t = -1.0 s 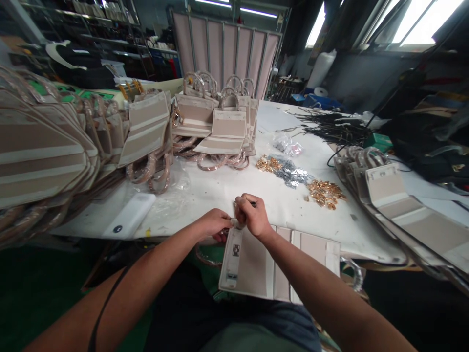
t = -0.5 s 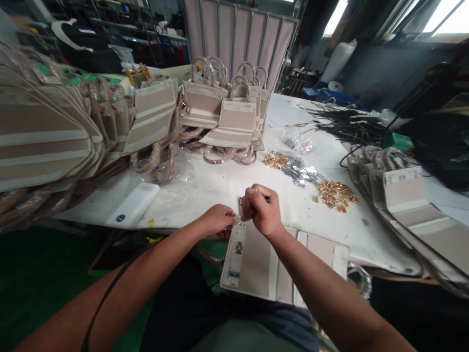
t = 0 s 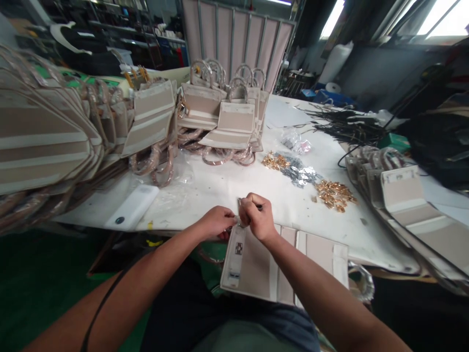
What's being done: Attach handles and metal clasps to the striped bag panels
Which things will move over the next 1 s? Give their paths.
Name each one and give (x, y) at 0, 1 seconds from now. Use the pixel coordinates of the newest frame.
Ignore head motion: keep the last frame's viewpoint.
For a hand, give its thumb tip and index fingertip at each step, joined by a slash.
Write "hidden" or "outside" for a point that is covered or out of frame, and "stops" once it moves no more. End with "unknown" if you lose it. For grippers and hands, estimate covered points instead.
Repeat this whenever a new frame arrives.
beige striped bag panel with handles: (284, 266) (296, 295)
small metal hand tool: (251, 208) outside
left hand: (240, 219)/(234, 223) (222, 233)/(220, 232)
right hand: (245, 194)/(251, 213) outside

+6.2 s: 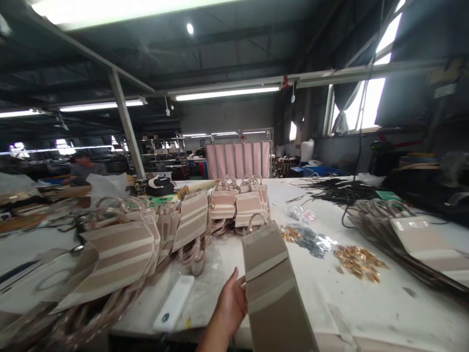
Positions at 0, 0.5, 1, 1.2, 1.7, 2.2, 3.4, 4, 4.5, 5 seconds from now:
beige striped bag panel with handles: (277, 293) (264, 341) outside outside outside outside outside outside outside outside
left hand: (238, 266)/(256, 270) (234, 306)/(241, 290) outside outside outside/(289, 327) (293, 336)/(283, 303) (281, 339)/(276, 313) (280, 313)/(284, 297) (275, 310)/(279, 295) (287, 333)/(281, 306)

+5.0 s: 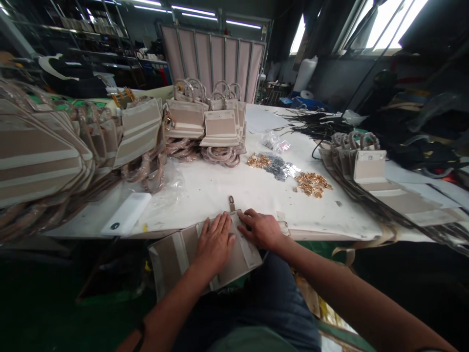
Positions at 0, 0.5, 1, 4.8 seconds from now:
right hand: (240, 226)/(237, 213) (240, 227)/(238, 214) (236, 225)/(238, 214) (294, 177)/(293, 175)

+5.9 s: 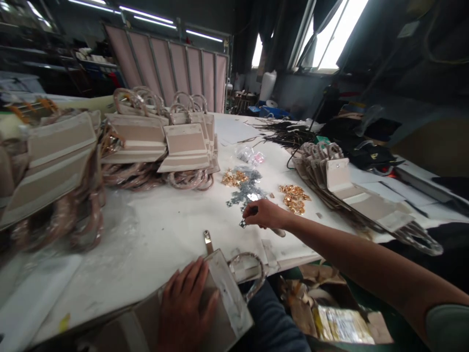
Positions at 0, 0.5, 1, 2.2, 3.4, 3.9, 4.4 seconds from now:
beige striped bag panel with handles: (172, 318) outside outside (163, 347) hidden hidden (212, 295)
silver metal backing plate: (243, 223) (228, 295) stops
left hand: (210, 291)/(210, 265) (213, 299)/(210, 271) (212, 302)/(209, 273) (211, 296)/(208, 269) unknown
right hand: (246, 223)/(244, 221) (233, 295)/(225, 294) (224, 295)/(221, 295) (257, 248)/(257, 247) (264, 208)/(264, 202) (264, 211)/(259, 210) (262, 210)/(261, 210)

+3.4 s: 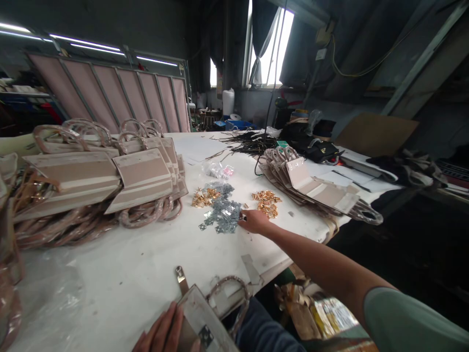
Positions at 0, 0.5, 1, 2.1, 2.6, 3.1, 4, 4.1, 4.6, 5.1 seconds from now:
beige striped bag panel with handles: hidden hidden (189, 349) outside outside outside outside outside outside outside
small metal hand tool: hidden hidden hidden hidden hidden hidden (207, 275) (198, 289) (188, 297) (180, 322)
silver metal backing plate: (241, 216) (238, 223) (236, 220) (183, 318) (187, 322) (190, 326) (196, 309) (196, 308) (195, 306) (196, 311)
right hand: (240, 222)/(240, 215) (240, 225)/(236, 225) (238, 225)/(237, 225) (194, 316)/(185, 327) (194, 319)/(195, 323) (201, 321)/(202, 321) (180, 270)/(199, 280) (187, 249)/(204, 265) (177, 265)/(195, 279) (158, 294)/(186, 309)

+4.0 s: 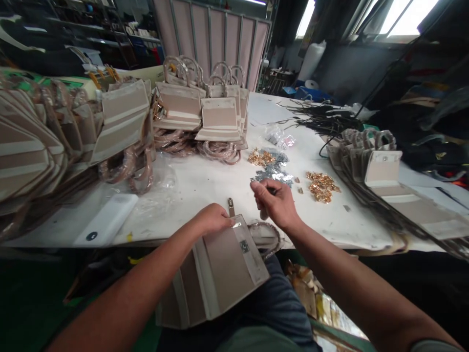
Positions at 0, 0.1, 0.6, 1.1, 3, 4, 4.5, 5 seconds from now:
small metal hand tool: (266, 200) (258, 205) (245, 209) (244, 215) (234, 210) (244, 223) stops
right hand: (249, 186)/(257, 202) (259, 174)/(264, 194) (244, 185)/(251, 202) (238, 190)/(247, 212) (225, 195)/(237, 214) (240, 236)/(240, 227) stops

